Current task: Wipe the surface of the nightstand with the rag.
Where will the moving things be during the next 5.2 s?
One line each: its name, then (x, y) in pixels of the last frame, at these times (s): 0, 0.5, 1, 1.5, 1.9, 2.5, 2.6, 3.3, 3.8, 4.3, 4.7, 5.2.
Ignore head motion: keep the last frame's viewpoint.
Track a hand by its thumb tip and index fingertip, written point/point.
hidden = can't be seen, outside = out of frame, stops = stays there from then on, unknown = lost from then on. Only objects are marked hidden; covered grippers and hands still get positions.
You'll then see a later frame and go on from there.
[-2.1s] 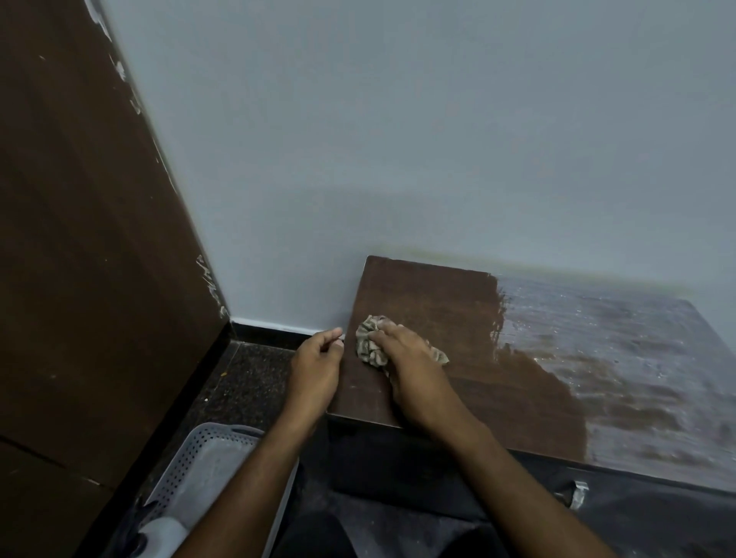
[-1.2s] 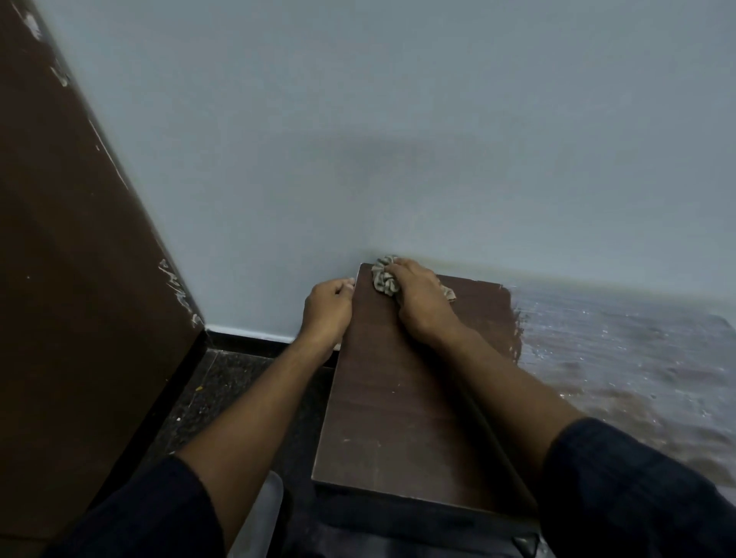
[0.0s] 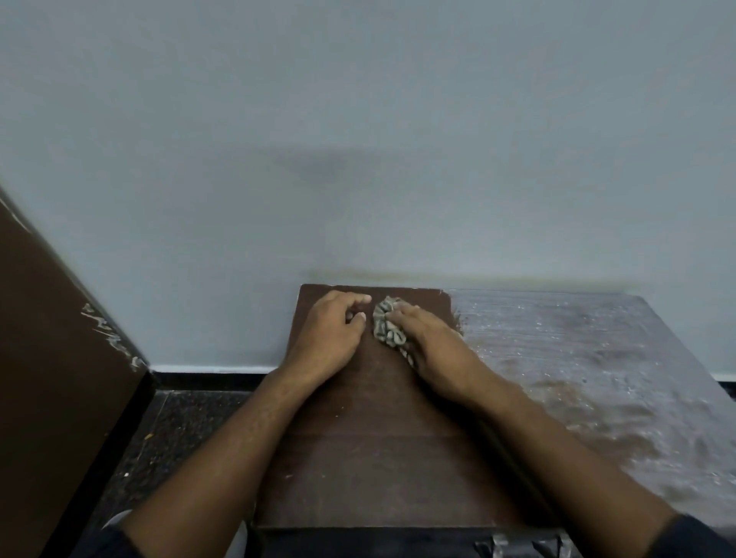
beige checked rag: (391, 324) (342, 387) (383, 404) (451, 384) (459, 349) (481, 398) (480, 439) (565, 434) (576, 466) (555, 389) (611, 443) (675, 441)
left hand: (362, 311)/(370, 292) (312, 343)/(324, 325) (361, 388)/(375, 371) (417, 400)/(427, 380) (452, 357)/(454, 336) (462, 361)/(469, 347) (471, 376)/(479, 362) (543, 420)/(549, 388) (535, 405)/(543, 398) (523, 400)/(526, 375) (563, 418)/(571, 395) (637, 441)/(641, 419)
right hand: (404, 340)/(390, 307) (358, 406)/(330, 379) (385, 423)/(370, 381) (467, 405)/(453, 363) (467, 363)/(460, 327) (489, 434)/(471, 384) (489, 487)/(467, 425) (583, 470)/(569, 412) (593, 506)/(573, 446) (572, 408)/(559, 369) (621, 476)/(613, 422) (686, 465)/(675, 418)

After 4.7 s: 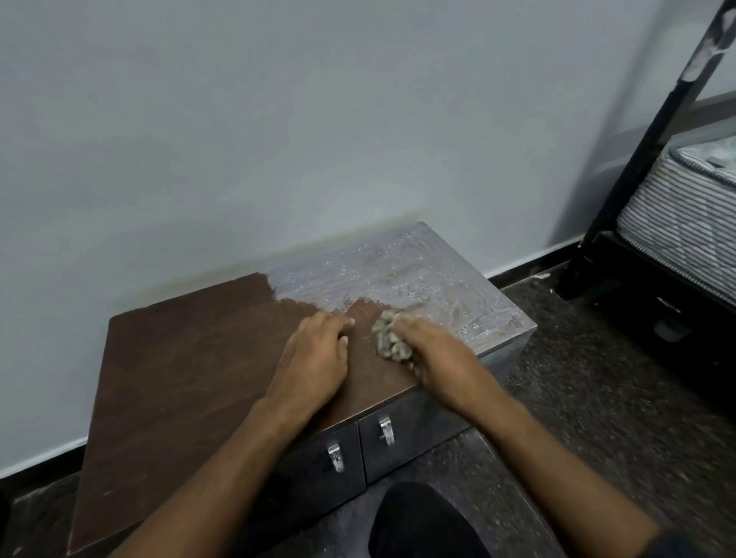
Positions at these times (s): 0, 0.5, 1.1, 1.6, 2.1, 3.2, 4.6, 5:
beige checked rag: (392, 337) (434, 317) (464, 326) (475, 317) (425, 313) (442, 268) (376, 306) (321, 315)
left hand: (347, 334)/(353, 314) (401, 328)/(404, 311) (441, 328)/(450, 310) (451, 331)/(470, 320) (417, 309)/(414, 300) (401, 314)/(398, 293) (336, 305)/(335, 295) (302, 292)/(300, 283)
right hand: (403, 358)/(389, 321) (442, 330)/(431, 301) (475, 348)/(464, 308) (491, 343)/(476, 303) (429, 328)/(420, 303) (453, 282)/(441, 257) (386, 314)/(371, 294) (328, 327)/(311, 300)

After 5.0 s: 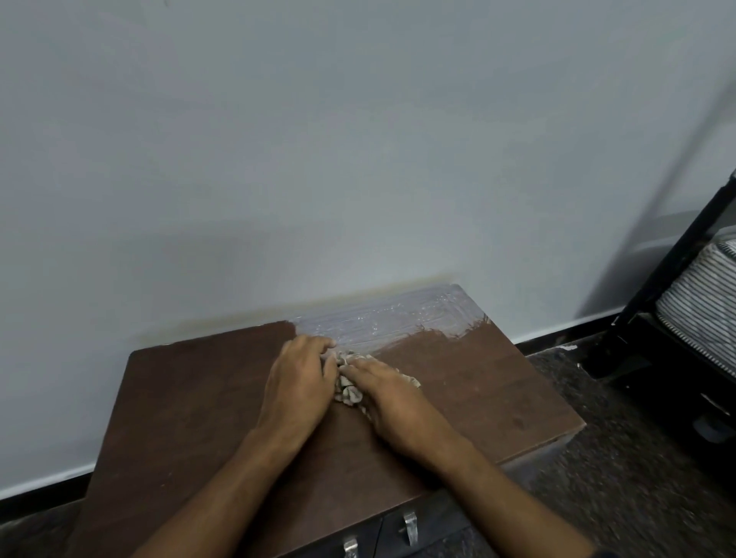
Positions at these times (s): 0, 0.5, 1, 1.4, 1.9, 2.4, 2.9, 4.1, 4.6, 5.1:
beige checked rag: (351, 381) (341, 361) (301, 336) (300, 320) (285, 328) (302, 417) (251, 431) (285, 343) (257, 343) (177, 359)
left hand: (334, 354)/(333, 343) (308, 361)/(293, 373) (269, 349)/(285, 337) (264, 337)/(270, 324) (262, 340)/(266, 320) (252, 349)/(268, 327) (227, 350)/(240, 334) (234, 341)/(240, 326) (156, 364)/(159, 346) (80, 385)/(81, 368)
right hand: (358, 395)/(341, 363) (354, 370)/(338, 340) (314, 342)/(302, 313) (310, 327)/(298, 316) (295, 337)/(284, 319) (313, 433)/(283, 413) (263, 450)/(231, 413) (283, 352)/(285, 314) (255, 349)/(261, 318) (169, 370)/(177, 335)

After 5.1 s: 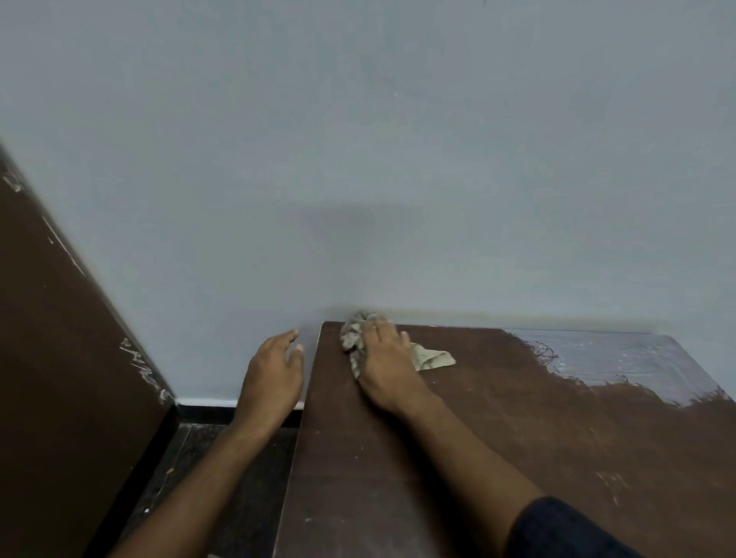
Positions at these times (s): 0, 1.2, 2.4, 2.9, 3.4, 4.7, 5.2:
beige checked rag: (363, 341) (356, 453) outside outside (491, 500) (518, 336) (605, 359)
left hand: (299, 344)/(297, 328) (326, 390)/(334, 370) (614, 444)/(626, 434) (558, 424)/(562, 402) (452, 417)/(458, 403) (507, 351)/(497, 323) (575, 369)/(569, 341)
right hand: (358, 350)/(365, 318) (356, 471)/(347, 417) outside outside (431, 503)/(435, 437) (528, 348)/(523, 320) (621, 374)/(614, 344)

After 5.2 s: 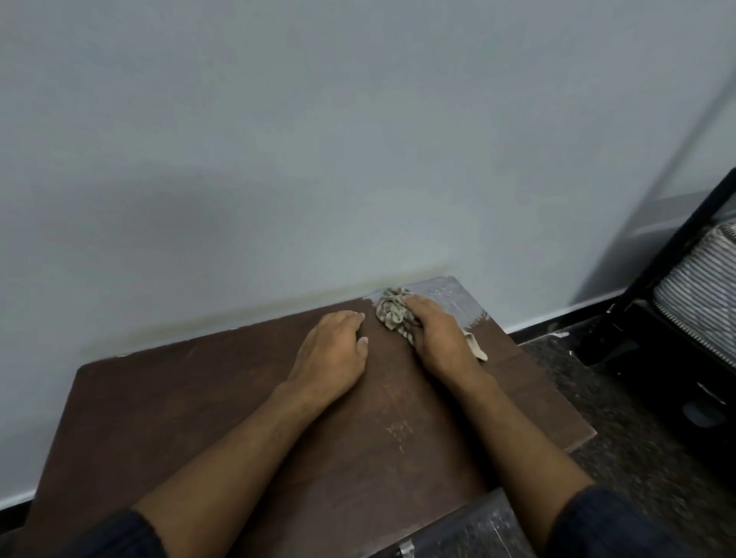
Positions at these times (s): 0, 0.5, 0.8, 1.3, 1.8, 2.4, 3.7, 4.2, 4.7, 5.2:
beige checked rag: (399, 313) (436, 327) (463, 308) (454, 292) (441, 279) (361, 300) (463, 299) (392, 310) (322, 346) outside
left hand: (366, 333)/(362, 306) (409, 337)/(400, 308) (406, 344)/(399, 316) (408, 341)/(402, 314) (404, 346)/(398, 315) (328, 290)/(337, 286) (376, 328)/(368, 303) (285, 332)/(284, 311) (175, 399)/(180, 372) outside
right hand: (412, 323)/(405, 297) (447, 341)/(440, 313) (471, 319)/(468, 297) (457, 300)/(457, 281) (450, 284)/(446, 267) (355, 310)/(351, 297) (469, 310)/(468, 285) (388, 323)/(385, 296) (336, 363)/(322, 326) outside

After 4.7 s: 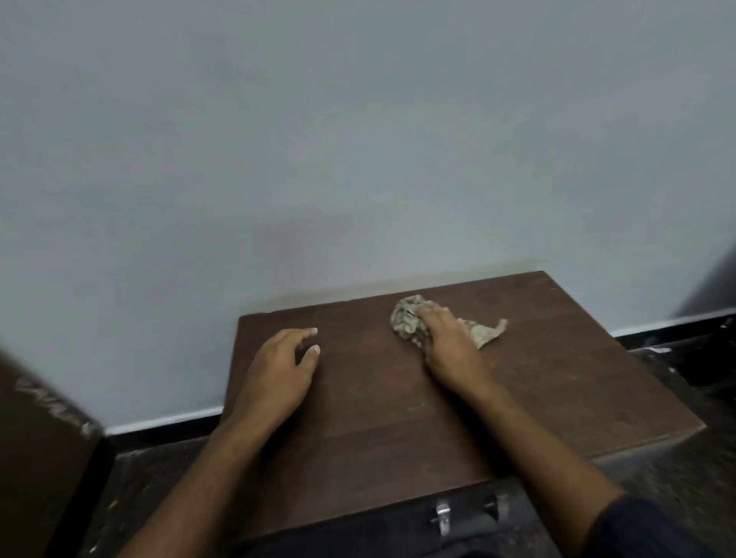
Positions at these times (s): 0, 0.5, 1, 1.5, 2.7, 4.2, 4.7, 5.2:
beige checked rag: (419, 321) (263, 462) (539, 392) (590, 404) (593, 427) (310, 477) (541, 437) (667, 407)
left hand: (314, 343)/(315, 325) (196, 461)/(203, 437) (374, 441)/(374, 413) (524, 439)/(520, 412) (482, 438)/(478, 408) (225, 512)/(247, 470) (502, 455)/(502, 432) (554, 448)/(556, 426)
right hand: (431, 336)/(419, 304) (229, 509)/(218, 457) (543, 414)/(539, 378) (603, 436)/(597, 396) (603, 464)/(551, 404) (263, 526)/(244, 483) (522, 477)/(511, 416) (657, 440)/(644, 384)

